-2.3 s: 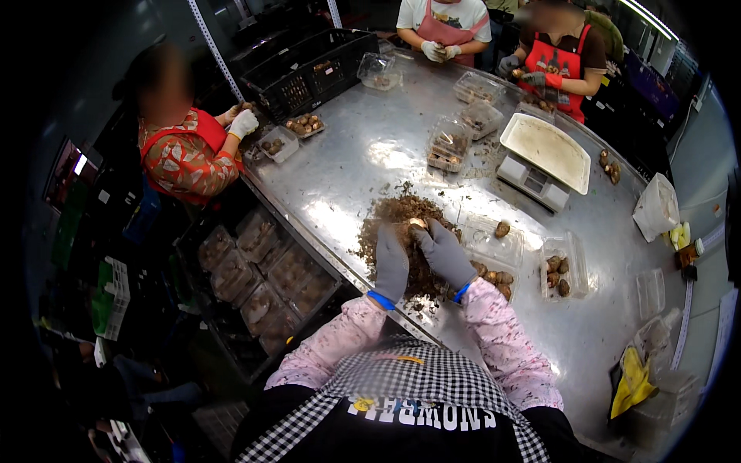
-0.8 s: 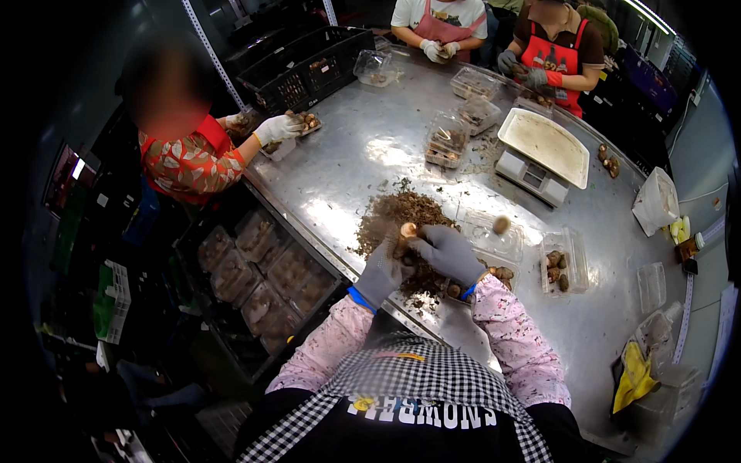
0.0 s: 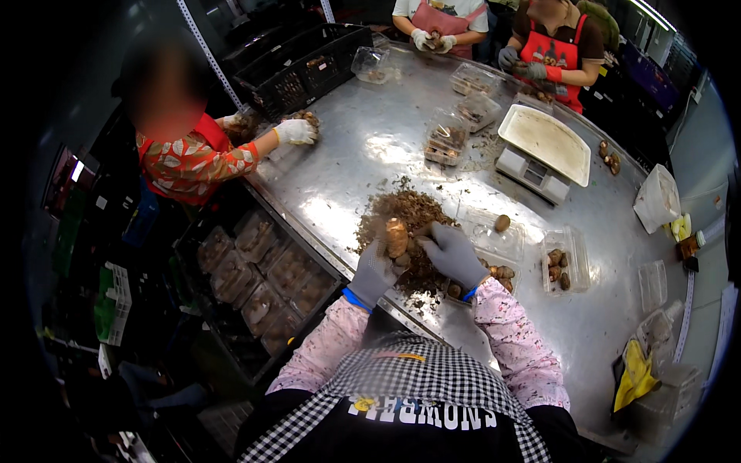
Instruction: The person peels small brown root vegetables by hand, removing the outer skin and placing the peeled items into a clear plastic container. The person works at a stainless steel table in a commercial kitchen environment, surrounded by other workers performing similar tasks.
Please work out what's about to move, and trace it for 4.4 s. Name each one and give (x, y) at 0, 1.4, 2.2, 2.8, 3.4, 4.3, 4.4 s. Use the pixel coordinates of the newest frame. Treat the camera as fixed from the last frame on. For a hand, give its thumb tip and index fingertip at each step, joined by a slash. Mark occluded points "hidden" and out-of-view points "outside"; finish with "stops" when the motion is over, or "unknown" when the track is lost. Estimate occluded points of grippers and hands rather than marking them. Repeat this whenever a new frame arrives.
large brown taro root: (396, 237) (388, 238) (450, 255) hidden hidden hidden hidden
left hand: (385, 230)/(406, 230) (374, 220)/(401, 223) (442, 247)/(460, 248) (469, 259)/(464, 258) (477, 266)/(472, 260) (430, 240)/(435, 241) (428, 242)/(433, 242)
right hand: (421, 240)/(429, 240) (408, 262)/(416, 256) (451, 267)/(460, 261) (550, 251)/(551, 240) (499, 285)/(502, 268) (449, 244)/(453, 225) (447, 241)/(450, 222)

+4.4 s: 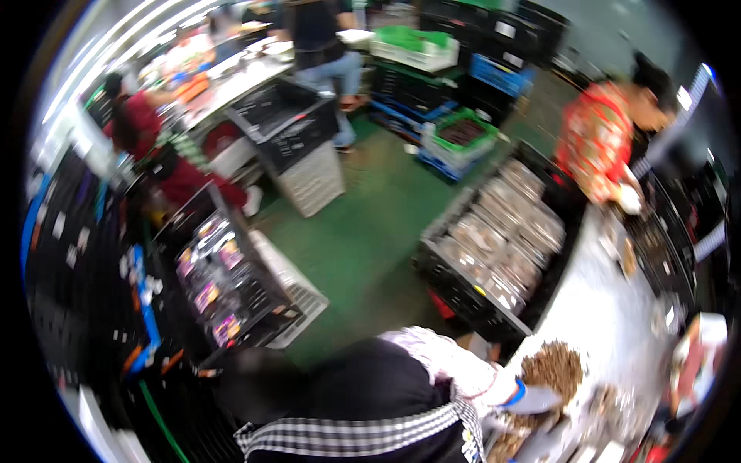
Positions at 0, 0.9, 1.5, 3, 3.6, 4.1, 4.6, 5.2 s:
large brown taro root: hidden (557, 407) (558, 402) (570, 381) (568, 365) (568, 362) (557, 360) (553, 367)
left hand: (554, 402)/(550, 404) (566, 406)/(569, 408) (566, 394)/(570, 394) (582, 358)/(569, 372) (539, 381)/(567, 350) (560, 380)/(561, 362) (560, 372)/(556, 362) (556, 352)/(564, 357)
right hand: (549, 414)/(559, 413) (544, 413)/(571, 409) (558, 403)/(563, 406) (563, 401)/(570, 399) (560, 368)/(567, 360) (567, 369)/(574, 375) (567, 359)/(577, 357) (544, 373)/(561, 365)

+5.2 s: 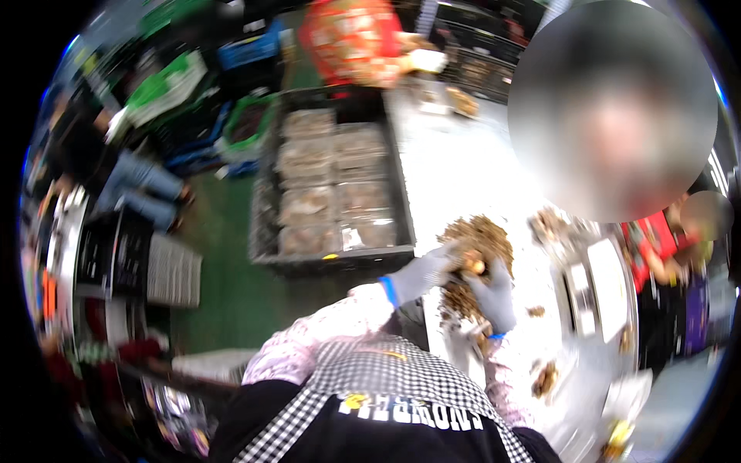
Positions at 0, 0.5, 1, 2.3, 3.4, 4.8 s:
large brown taro root: (472, 262) (517, 283) (512, 281) (513, 279) (501, 275) (507, 272)
left hand: (461, 250)/(476, 244) (514, 276)/(525, 273) (512, 270)/(522, 271) (510, 279)/(521, 268) (493, 294)/(511, 269) (511, 255)/(512, 269)
right hand: (467, 273)/(480, 253) (518, 295)/(530, 286) (531, 275)/(531, 284) (522, 287)/(525, 284) (515, 287)/(517, 285) (510, 283)/(511, 288)

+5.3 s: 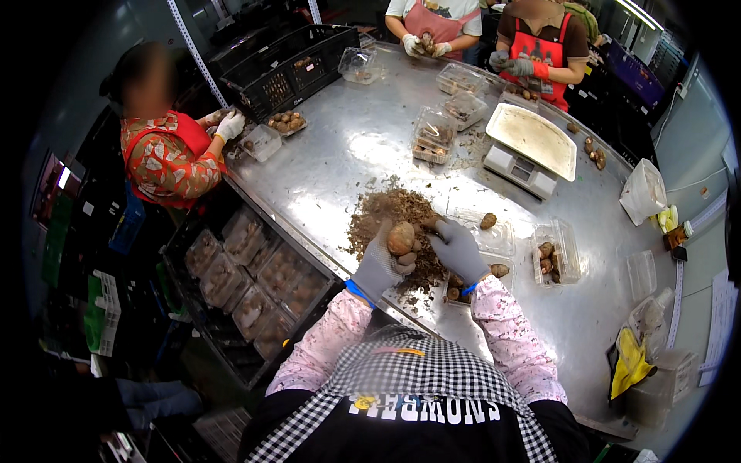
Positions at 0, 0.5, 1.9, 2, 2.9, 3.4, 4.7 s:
large brown taro root: (401, 238) (409, 242) (340, 182) (333, 178) (282, 154) (275, 160) hidden
left hand: (384, 218)/(414, 229) (389, 220)/(419, 224) (329, 175)/(341, 163) (323, 173)/(333, 158) (275, 152)/(279, 146) (261, 155)/(270, 150) (317, 117)/(329, 119)
right hand: (429, 235)/(429, 230) (409, 263)/(421, 231) (452, 241)/(450, 247) (454, 245)/(453, 251) (469, 251)/(467, 256) (458, 242)/(459, 247) (456, 247)/(455, 243)

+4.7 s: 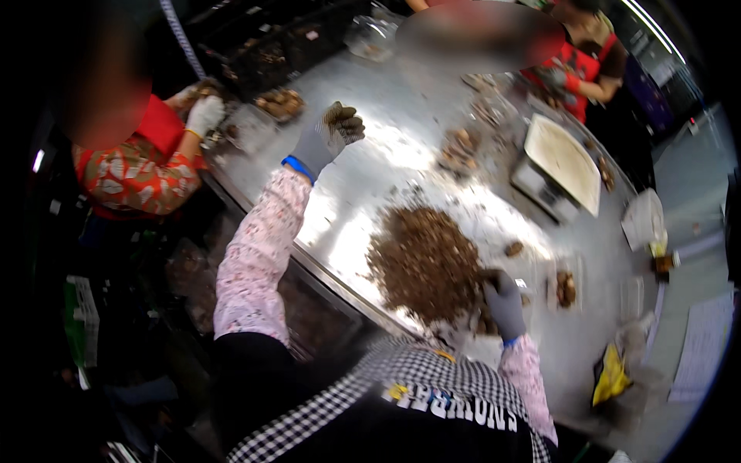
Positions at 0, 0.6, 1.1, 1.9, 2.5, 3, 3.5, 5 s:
small brown taro root: hidden (493, 299) (497, 303) (500, 300) (485, 293) (475, 302) (480, 295) (488, 294)
left hand: (335, 106)/(351, 112) (433, 246)/(431, 223) (471, 297)/(472, 283) (495, 298)/(505, 289) (483, 278)/(497, 270) (476, 289)/(491, 300) (477, 293)/(482, 276) (482, 265)/(498, 291)
right hand: (487, 283)/(484, 276) (500, 320)/(504, 312) (507, 302)/(502, 290) (488, 318)/(497, 296) (517, 292)/(504, 283) (494, 297)/(488, 288) (486, 304)/(484, 293) (509, 278)/(499, 267)

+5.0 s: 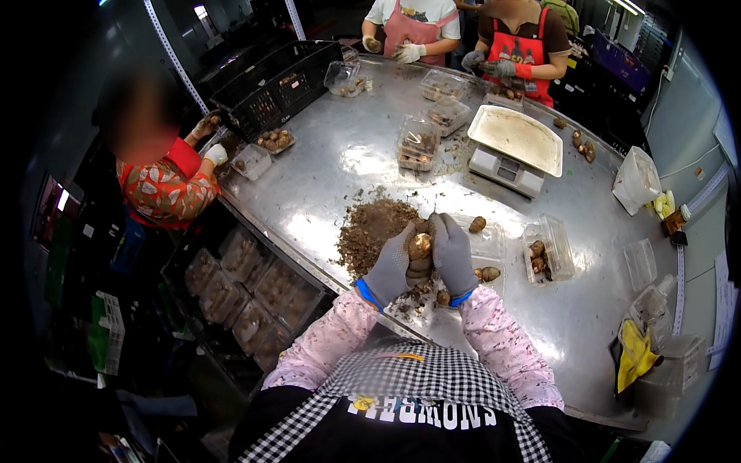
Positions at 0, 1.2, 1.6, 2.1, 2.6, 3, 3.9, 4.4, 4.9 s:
small brown taro root: (420, 245) (423, 235) (440, 244) (434, 238) (436, 239) (440, 237) (434, 255) (431, 255) (535, 248)
left hand: (411, 222)/(427, 240) (414, 221)/(437, 229) (420, 227)/(438, 232) (415, 216)/(437, 228) (422, 219)/(430, 221) (437, 238)/(434, 218) (424, 238)/(426, 238) (421, 245)/(423, 246) (387, 232)/(391, 226)
right hand: (431, 223)/(426, 220) (439, 221)/(434, 215) (446, 220)/(440, 216) (432, 234)/(434, 218) (439, 240)/(439, 231) (442, 245)/(449, 222) (433, 267)/(435, 240) (428, 265)/(432, 243) (522, 260)/(528, 248)

